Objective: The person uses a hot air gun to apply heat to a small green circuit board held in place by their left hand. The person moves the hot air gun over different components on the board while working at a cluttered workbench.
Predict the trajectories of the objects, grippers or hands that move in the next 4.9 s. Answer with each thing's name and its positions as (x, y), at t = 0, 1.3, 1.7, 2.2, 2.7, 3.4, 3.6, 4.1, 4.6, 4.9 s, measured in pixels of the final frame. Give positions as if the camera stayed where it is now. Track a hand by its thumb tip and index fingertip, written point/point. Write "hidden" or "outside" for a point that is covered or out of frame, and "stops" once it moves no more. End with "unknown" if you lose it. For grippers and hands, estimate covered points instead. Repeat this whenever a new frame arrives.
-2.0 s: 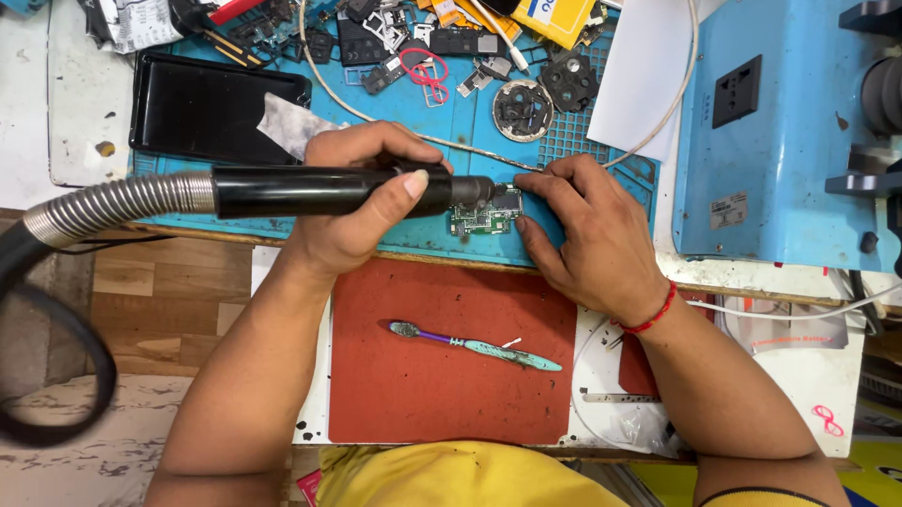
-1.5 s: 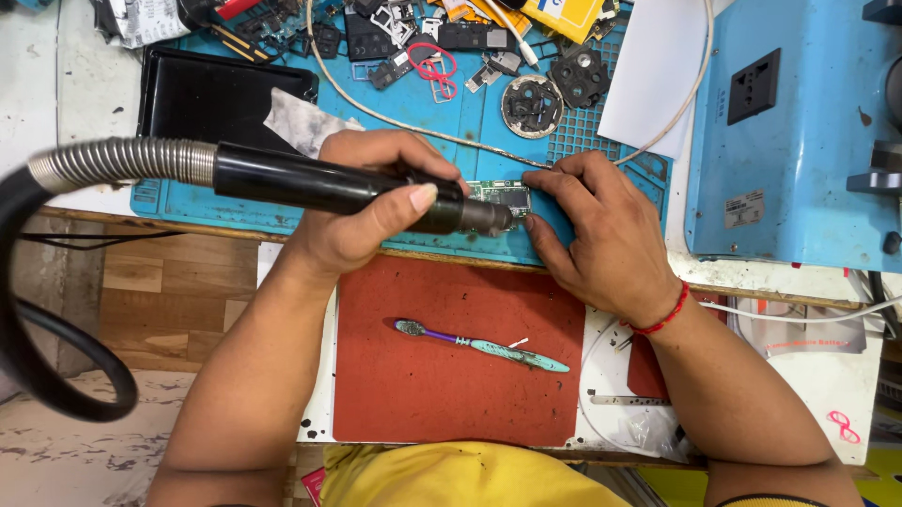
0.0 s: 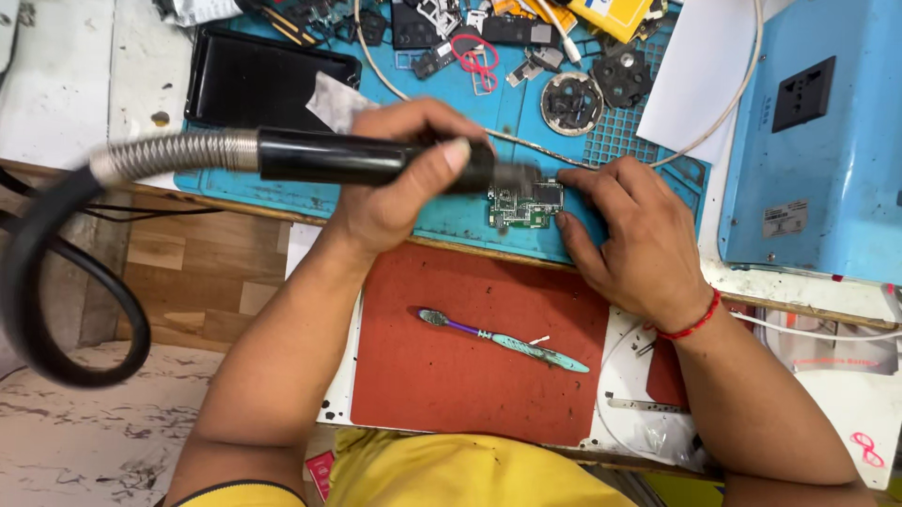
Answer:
left hand: (457, 169)/(474, 157) (468, 164)/(483, 150) (473, 168)/(486, 154) (477, 185)/(488, 169) (469, 162)/(485, 149) (470, 165)/(481, 156) (468, 174)/(484, 166) (466, 170)/(481, 163) (467, 164)/(480, 157) (465, 162)/(480, 150)

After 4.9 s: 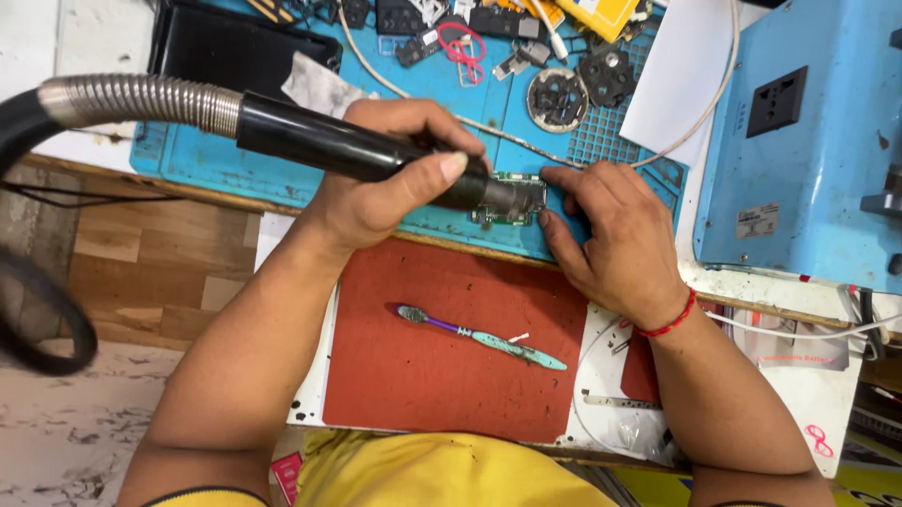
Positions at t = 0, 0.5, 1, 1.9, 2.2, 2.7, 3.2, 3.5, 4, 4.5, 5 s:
black hot air gun with hose: (338, 146) (347, 150) (340, 151) (345, 154) (344, 156) (351, 159) (350, 166) (354, 167) (341, 150) (346, 161) (338, 153)
left hand: (454, 156)/(469, 145) (459, 159)/(469, 149) (457, 161)/(468, 148) (458, 169)/(472, 150) (461, 165)/(475, 147) (465, 174)/(477, 160) (462, 182)/(476, 162) (464, 178)/(473, 155) (462, 165)/(473, 151) (461, 173)/(473, 156) (457, 164)/(469, 152)

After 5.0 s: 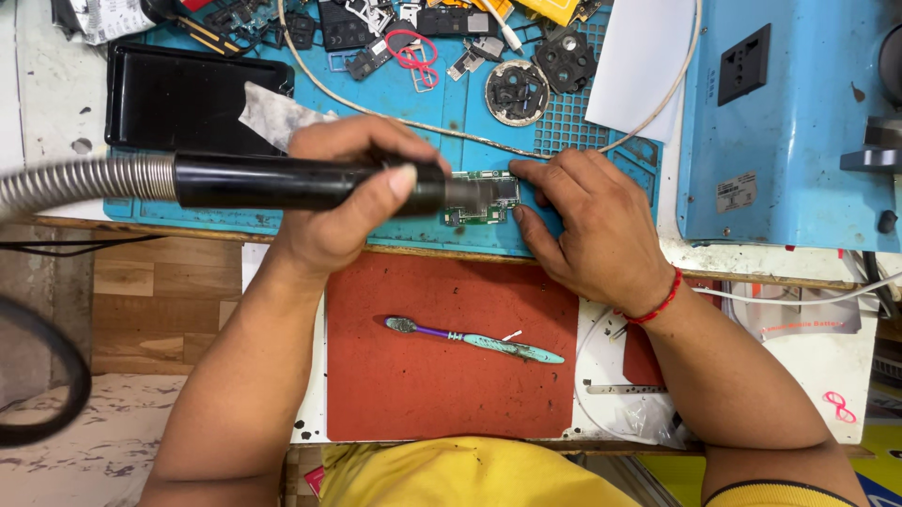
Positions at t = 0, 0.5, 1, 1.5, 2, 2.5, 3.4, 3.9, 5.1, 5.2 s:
black hot air gun with hose: (290, 184) (288, 175) (290, 177) (297, 185) (297, 195) (306, 188) (324, 201) (291, 180) (286, 183) (294, 191)
left hand: (408, 180)/(424, 164) (401, 173)/(421, 153) (410, 183)/(425, 165) (413, 179)/(427, 159) (409, 187)/(423, 168) (416, 182)/(428, 158) (421, 195)/(438, 176) (400, 175)/(419, 158) (401, 182)/(421, 169) (401, 187)/(420, 172)

